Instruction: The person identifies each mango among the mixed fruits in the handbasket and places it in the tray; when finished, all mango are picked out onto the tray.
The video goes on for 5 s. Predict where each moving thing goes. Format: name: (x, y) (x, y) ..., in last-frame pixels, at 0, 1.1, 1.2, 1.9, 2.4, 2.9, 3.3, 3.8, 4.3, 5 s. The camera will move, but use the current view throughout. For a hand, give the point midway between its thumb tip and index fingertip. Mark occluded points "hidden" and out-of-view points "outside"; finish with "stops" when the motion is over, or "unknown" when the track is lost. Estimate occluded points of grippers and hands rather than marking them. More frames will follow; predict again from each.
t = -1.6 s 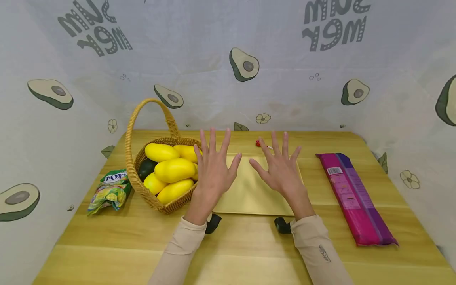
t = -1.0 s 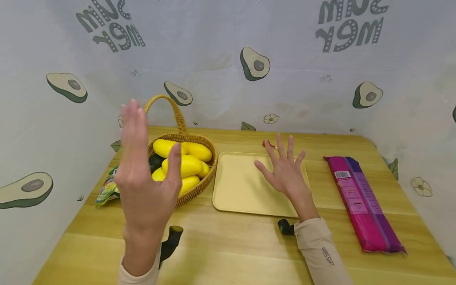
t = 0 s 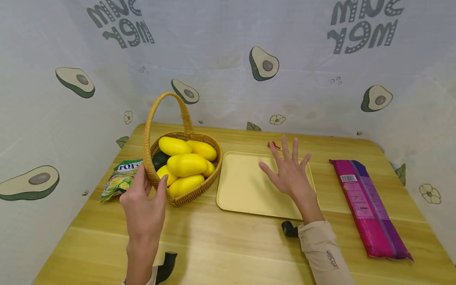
yellow mango: (187, 165) (187, 165) (187, 165) (187, 165) (186, 163) (189, 161) (204, 154) (225, 150) (238, 148) (242, 156)
right hand: (275, 153) (216, 158) (208, 158) (194, 161) (194, 163) (198, 160) (213, 154) (236, 149) (248, 147) (251, 153)

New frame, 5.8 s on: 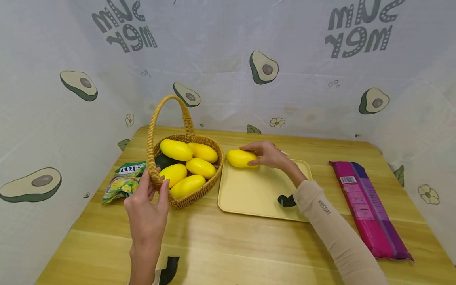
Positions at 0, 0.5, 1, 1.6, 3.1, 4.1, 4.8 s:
right hand: (253, 157) (252, 158) (253, 156) (243, 133) (181, 142) (190, 149) (193, 143)

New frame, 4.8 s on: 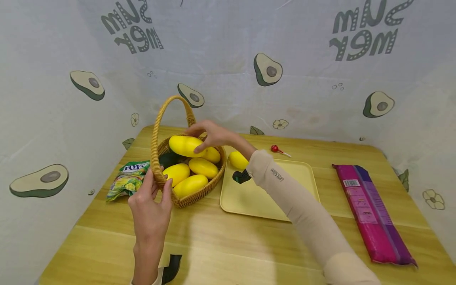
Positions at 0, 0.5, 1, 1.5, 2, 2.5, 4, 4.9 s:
yellow mango: (187, 146) (204, 148) (222, 157) (235, 165) (244, 172) (246, 176) stops
right hand: (197, 143) (215, 146) (234, 157) (247, 166) (258, 173) (259, 177) stops

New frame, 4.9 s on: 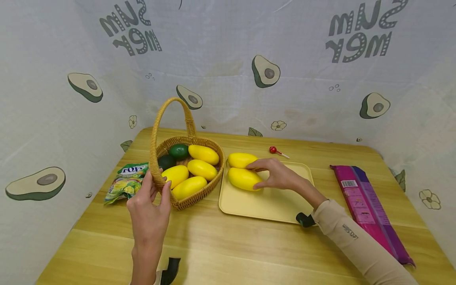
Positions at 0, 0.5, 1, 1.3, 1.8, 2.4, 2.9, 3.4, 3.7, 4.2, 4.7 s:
right hand: (258, 179) (259, 166) (242, 147) (227, 139) (209, 141) (206, 148) (208, 151) stops

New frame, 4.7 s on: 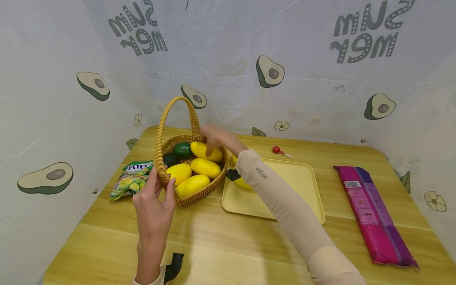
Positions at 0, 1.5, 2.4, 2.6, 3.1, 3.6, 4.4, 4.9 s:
yellow mango: (206, 152) (223, 161) (244, 183) (247, 188) (246, 198) stops
right hand: (214, 152) (227, 160) (249, 185) (251, 190) (251, 202) stops

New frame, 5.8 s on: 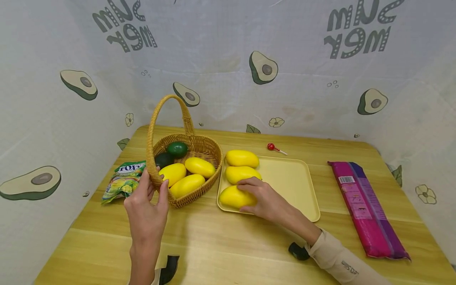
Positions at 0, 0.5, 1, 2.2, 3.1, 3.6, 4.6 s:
right hand: (246, 200) (247, 201) (237, 194) (176, 159) (175, 166) (179, 168) (180, 169)

